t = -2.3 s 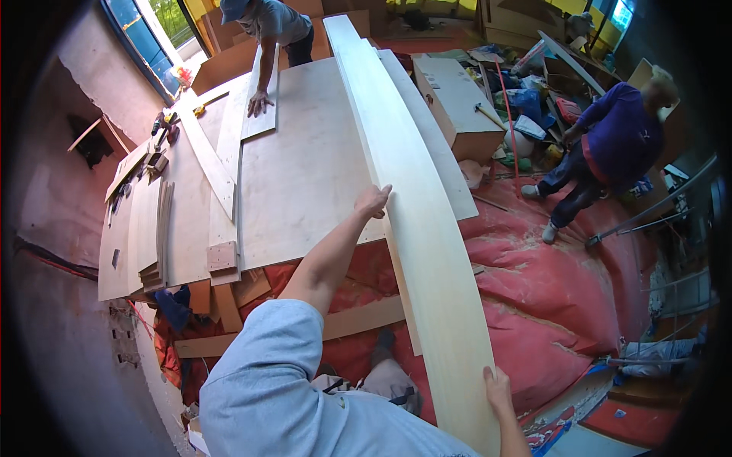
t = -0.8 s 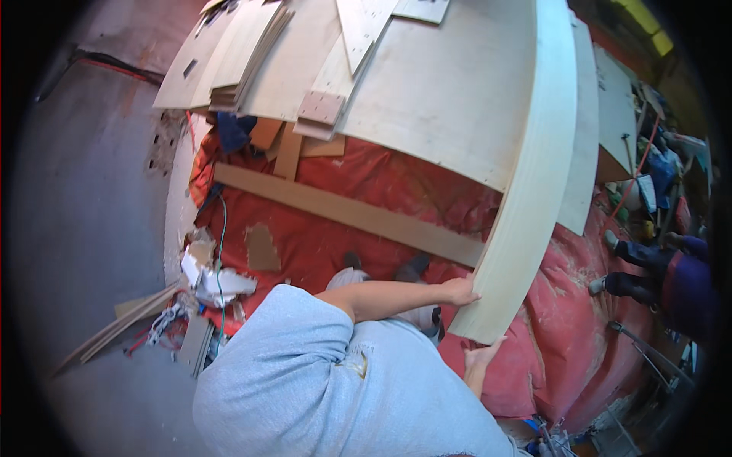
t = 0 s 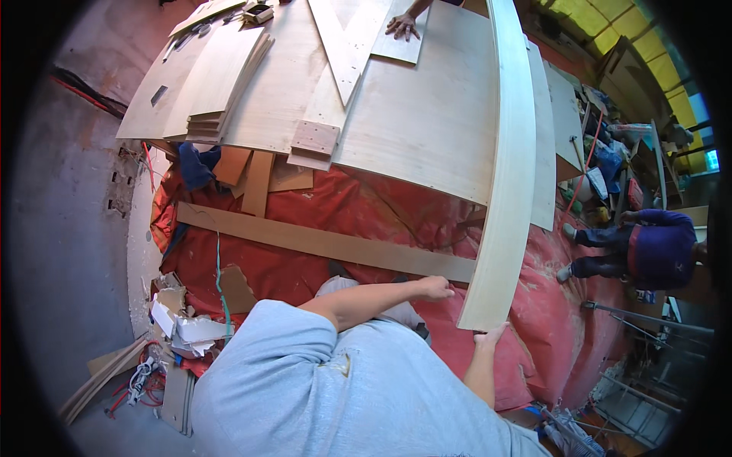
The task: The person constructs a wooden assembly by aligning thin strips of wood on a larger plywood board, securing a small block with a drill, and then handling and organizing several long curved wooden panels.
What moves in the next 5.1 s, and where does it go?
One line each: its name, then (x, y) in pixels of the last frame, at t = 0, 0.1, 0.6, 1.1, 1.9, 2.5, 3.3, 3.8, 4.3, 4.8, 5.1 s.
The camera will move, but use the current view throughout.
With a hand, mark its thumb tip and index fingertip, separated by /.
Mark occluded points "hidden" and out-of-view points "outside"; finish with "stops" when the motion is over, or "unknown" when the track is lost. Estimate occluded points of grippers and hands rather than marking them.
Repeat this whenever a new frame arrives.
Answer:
long pale wooden plank: (514, 160) (517, 157) (519, 105) stops
wide pale plywood plank: (400, 29) (400, 29) (400, 29) (400, 29) (396, 29) (392, 46) (383, 61) (378, 69) (385, 53) stops
left hand: (452, 294)/(442, 290) (426, 276)/(419, 276) (309, 239)/(313, 246) (343, 227)/(342, 233) (408, 71)/(411, 64) (410, 62)/(406, 52) (406, 82)/(401, 70) (403, 95)/(397, 82) (403, 96)/(396, 82) (406, 82)/(397, 67) (404, 94)/(394, 77)
right hand: (508, 319)/(497, 305) (504, 320)/(493, 312) (499, 333)/(492, 330) (518, 278)/(519, 287) (418, 56)/(427, 56) (419, 58)/(427, 58) (415, 77)/(426, 73) (413, 89)/(425, 84) (415, 87)/(426, 82) (418, 61)/(425, 61) (415, 72)/(425, 69)

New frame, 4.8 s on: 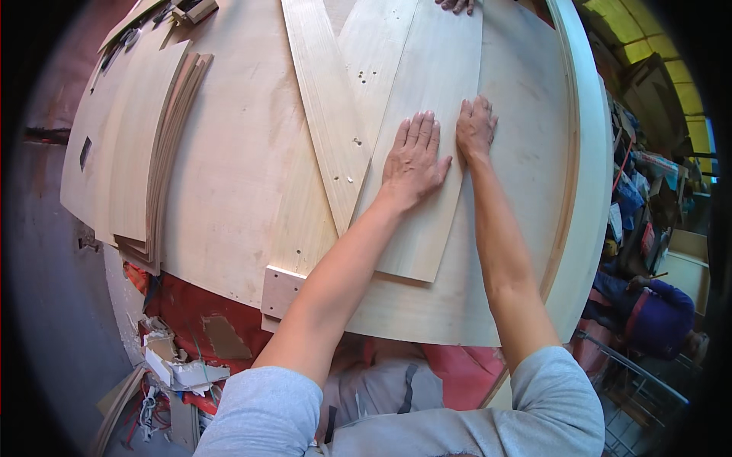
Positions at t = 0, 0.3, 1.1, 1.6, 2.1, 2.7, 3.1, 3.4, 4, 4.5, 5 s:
wide pale plywood plank: (429, 103) (433, 112) (405, 211) (402, 218) (425, 154) (404, 214) (390, 247) (373, 296) (374, 317) (400, 231) (387, 253)
left hand: (448, 158)/(435, 121) (443, 185)/(430, 147) (424, 265)/(412, 228) (400, 305)/(394, 280) (336, 344)/(319, 348) (343, 356)/(326, 351) (335, 384)/(323, 382) (331, 402)/(320, 399) (327, 414)/(317, 411) (345, 332)/(335, 342) (339, 352)/(332, 352)
right hand: (465, 102)/(474, 99) (461, 125)/(473, 118) (450, 195)/(465, 182) (438, 229)/(455, 213) (465, 82)/(476, 82) (463, 91)/(476, 92) (459, 130)/(473, 127) (453, 159)/(471, 153) (446, 194)/(466, 183) (464, 73)/(480, 77) (459, 91)/(478, 93)

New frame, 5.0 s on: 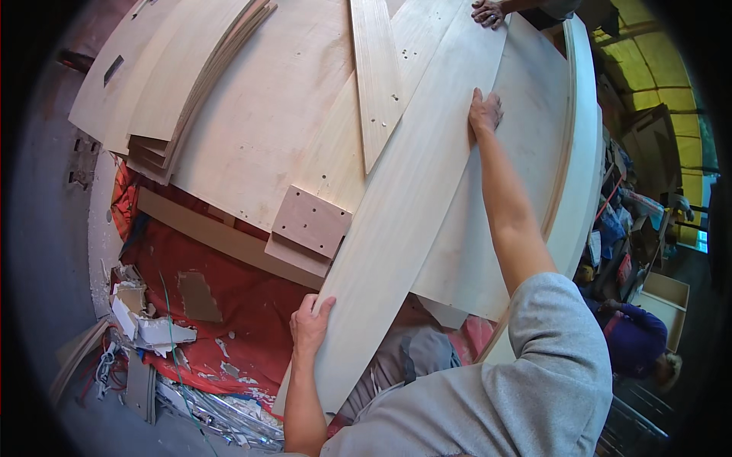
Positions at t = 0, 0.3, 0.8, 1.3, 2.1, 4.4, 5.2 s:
wide pale plywood plank: (403, 194) (394, 219) (375, 250) (385, 224) (395, 224) (390, 226) (367, 272)
left hand: (333, 298)/(323, 302) (319, 328)/(310, 329) (298, 369)/(292, 369) (301, 359)/(294, 359) (338, 300)/(324, 301) (331, 309)/(319, 307) (303, 366)/(296, 362)
right hand: (475, 89)/(490, 95) (466, 111)/(483, 114) (445, 163)/(467, 160) (449, 151)/(471, 151) (478, 78)/(494, 83) (475, 94)/(489, 96) (454, 152)/(471, 149)

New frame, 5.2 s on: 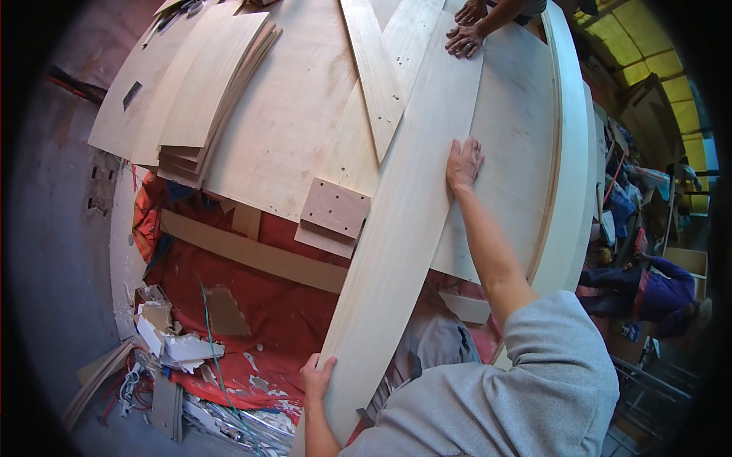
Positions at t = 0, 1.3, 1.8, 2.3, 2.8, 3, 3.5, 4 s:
wide pale plywood plank: (389, 257) (388, 277) (395, 262) (380, 295) (368, 320) (364, 334) (414, 324) (521, 369)
left hand: (334, 357)/(326, 355) (362, 294)/(350, 295) (343, 324)/(333, 337) (333, 354)/(325, 364) (316, 388)/(313, 398) (309, 403)/(307, 410) (327, 367)/(336, 370) (416, 345)/(420, 341)
right hand: (454, 141)/(469, 137) (471, 99)/(476, 98) (462, 120)/(476, 117) (455, 148)/(470, 143) (439, 199)/(457, 190) (437, 238)/(453, 229) (466, 344)/(457, 318) (561, 423)/(596, 405)

